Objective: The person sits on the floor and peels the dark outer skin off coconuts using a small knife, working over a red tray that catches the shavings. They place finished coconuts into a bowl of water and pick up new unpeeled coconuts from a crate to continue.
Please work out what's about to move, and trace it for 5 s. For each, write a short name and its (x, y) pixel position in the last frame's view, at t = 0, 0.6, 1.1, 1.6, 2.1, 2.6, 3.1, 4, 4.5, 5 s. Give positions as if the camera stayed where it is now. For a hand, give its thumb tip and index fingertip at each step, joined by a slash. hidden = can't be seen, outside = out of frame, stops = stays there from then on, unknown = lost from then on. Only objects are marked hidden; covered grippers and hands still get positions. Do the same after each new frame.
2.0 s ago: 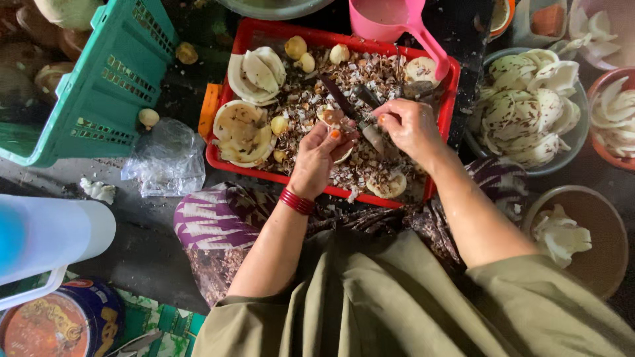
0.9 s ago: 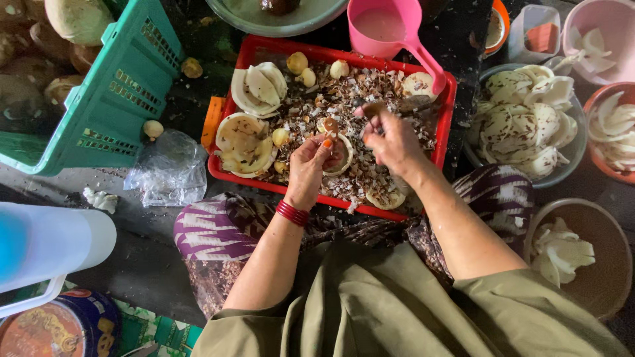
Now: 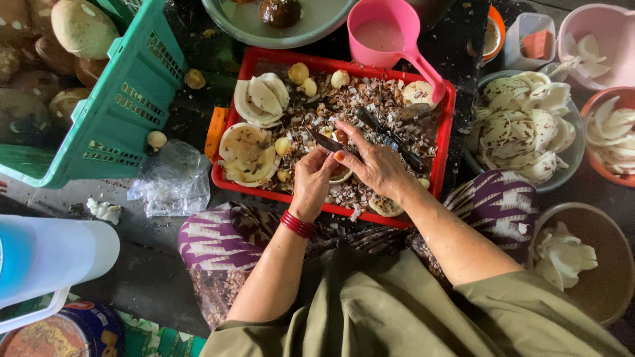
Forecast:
small piece of coconut flesh: (339, 137) (322, 135) (330, 133) (338, 137) (339, 137) (341, 136) hidden hidden (340, 140) (340, 144)
left hand: (335, 152)/(342, 150) (319, 149)/(325, 145) (329, 150)/(334, 146) (336, 154)/(338, 155) (335, 155)/(339, 153) (338, 155)/(341, 153) (345, 159)/(346, 156) (342, 159)/(345, 157) (330, 159)/(334, 148) (328, 162)/(329, 160)
right hand: (340, 157)/(340, 120) (343, 162)/(336, 134) (338, 158)/(340, 121) (330, 161)/(336, 120) (330, 166)/(338, 124) (334, 159)/(340, 128) (332, 155)/(343, 136) (336, 159)/(347, 143) (333, 167)/(341, 126) (330, 166)/(342, 143)

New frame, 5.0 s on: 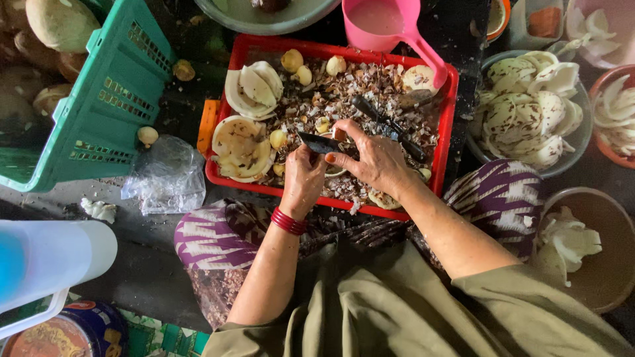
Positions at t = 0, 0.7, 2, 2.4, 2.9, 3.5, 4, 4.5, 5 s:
small knife with dark blade: (323, 145) (323, 144) (332, 125) (328, 138) (326, 140) (330, 132) (331, 126) (330, 136) (333, 129)
left hand: (325, 153)/(326, 151) (335, 156)/(340, 144) (343, 153)/(341, 152) (325, 140)/(335, 144) (325, 142)/(335, 141) (331, 143)/(340, 144) (333, 146)/(342, 144) (330, 144)/(338, 147) (338, 149)/(344, 152)
right hand: (327, 158)/(338, 133) (332, 156)/(335, 127) (335, 140)/(346, 125) (332, 153)/(338, 118) (332, 154)/(339, 121) (335, 145)/(342, 130) (335, 143)/(344, 135) (333, 150)/(344, 132) (341, 142)/(347, 144)

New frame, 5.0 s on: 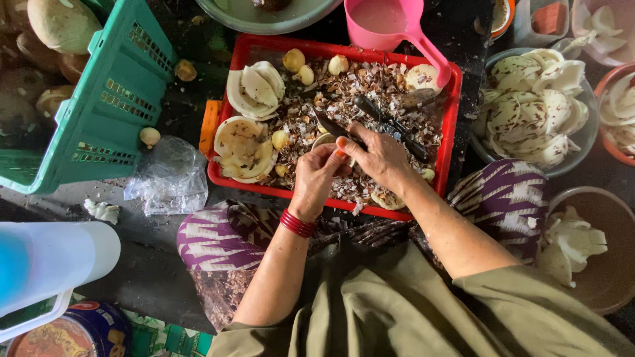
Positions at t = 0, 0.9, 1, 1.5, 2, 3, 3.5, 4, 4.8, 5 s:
small knife with dark blade: (335, 129) (329, 150) (328, 150) (325, 150) (326, 149) (328, 145) (330, 138) (330, 135) (325, 149) (326, 147)
left hand: (340, 149)/(346, 152) (322, 145)/(330, 137) (321, 145)/(328, 137) (320, 145)/(326, 137) (324, 144)/(326, 129) (338, 152)/(341, 140) (343, 162)/(343, 157) (337, 149)/(340, 154) (328, 150)/(334, 143) (328, 152)/(333, 148)
right hand: (343, 142)/(350, 144) (336, 163)/(340, 130) (336, 164)/(338, 128) (331, 164)/(336, 134) (333, 164)/(340, 140) (334, 161)/(337, 119) (331, 154)/(341, 143) (333, 152)/(342, 138) (330, 164)/(339, 139) (328, 162)/(336, 139)

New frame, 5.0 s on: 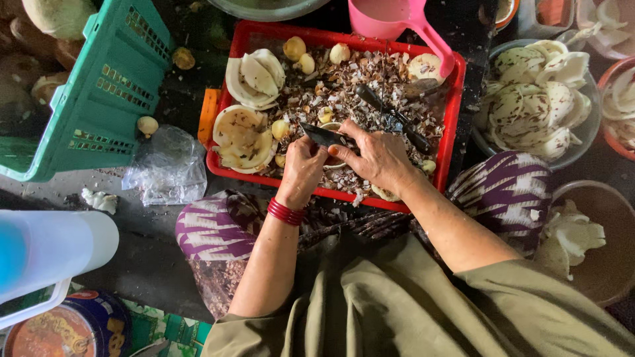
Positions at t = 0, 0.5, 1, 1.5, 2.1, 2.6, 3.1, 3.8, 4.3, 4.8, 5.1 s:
small knife with dark blade: (326, 137) (325, 131) (325, 136) (330, 131) (329, 135) (330, 130) (367, 97) (334, 122) stops
small piece of coconut flesh: hidden hidden hidden (335, 128) (336, 128) (336, 127) (338, 132) (337, 144) (337, 144) (335, 142) (333, 135)
left hand: (328, 143)/(333, 139) (333, 140)/(339, 141) (328, 140)/(336, 136) (331, 134)/(337, 132) (336, 143)/(339, 136) (323, 135)/(326, 128) (329, 135)/(331, 129) (335, 140)/(333, 138) (337, 140)/(335, 137) (342, 142)/(338, 127) (349, 144)/(340, 130)
right hand: (328, 152)/(337, 129) (328, 147)/(341, 128) (329, 152)/(337, 131) (339, 147)/(339, 128) (336, 145)/(339, 135) (335, 147)/(343, 125) (356, 115)/(351, 119) (341, 140)/(347, 137) (347, 129)/(351, 130) (339, 135)/(343, 123) (343, 133)/(346, 135)

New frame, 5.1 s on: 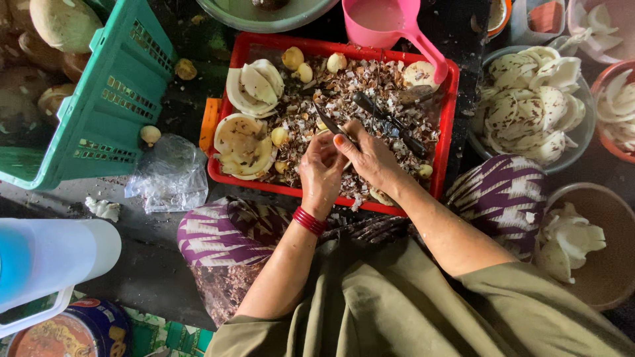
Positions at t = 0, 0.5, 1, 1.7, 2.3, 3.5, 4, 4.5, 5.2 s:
small knife with dark blade: (332, 126) (321, 100) (338, 113) (338, 113) (338, 113) (338, 113) (378, 106) (424, 57) (388, 96)
small piece of coconut flesh: (331, 141) (327, 127) outside hidden hidden hidden hidden hidden hidden
left hand: (346, 150)/(338, 136) (327, 133)/(329, 134) (273, 13)/(263, 24) (271, 22)/(259, 18) (259, 111)/(258, 104) (255, 121)/(254, 127) (232, 121)/(234, 123) (248, 111)/(212, 91) (295, 21)/outside
right hand: (341, 139)/(344, 142) (346, 121)/(324, 106) outside (335, 17)/(339, 16) outside/(634, 217) (416, 199)/(403, 180) (401, 119)/(403, 103) (414, 91)/(399, 78) (389, 115)/(387, 104)

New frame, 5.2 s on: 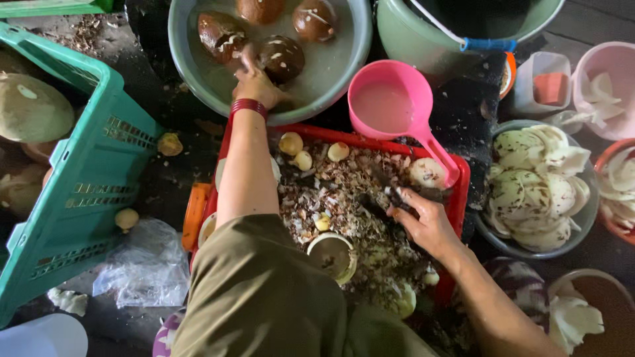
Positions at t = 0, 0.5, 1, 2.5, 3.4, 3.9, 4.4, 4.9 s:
small knife with dark blade: (393, 190) (390, 187) (395, 180) (403, 170) (394, 172) (394, 166) (391, 168) (396, 174)
wet brown coconut: (221, 36) (225, 33) (242, 39) (222, 63) hidden hidden (244, 72) (279, 152)
left hand: (294, 91)/(250, 47) (257, 53)/(232, 26) (224, 51)/(203, 34) (182, 60)/(210, 40) unknown
right hand: (393, 211)/(391, 198) (398, 213)/(397, 201) (402, 208)/(398, 210) (407, 190)/(416, 176) (408, 192)/(402, 169) (402, 194)/(402, 175) (402, 219)/(405, 196) (401, 227)/(395, 199)

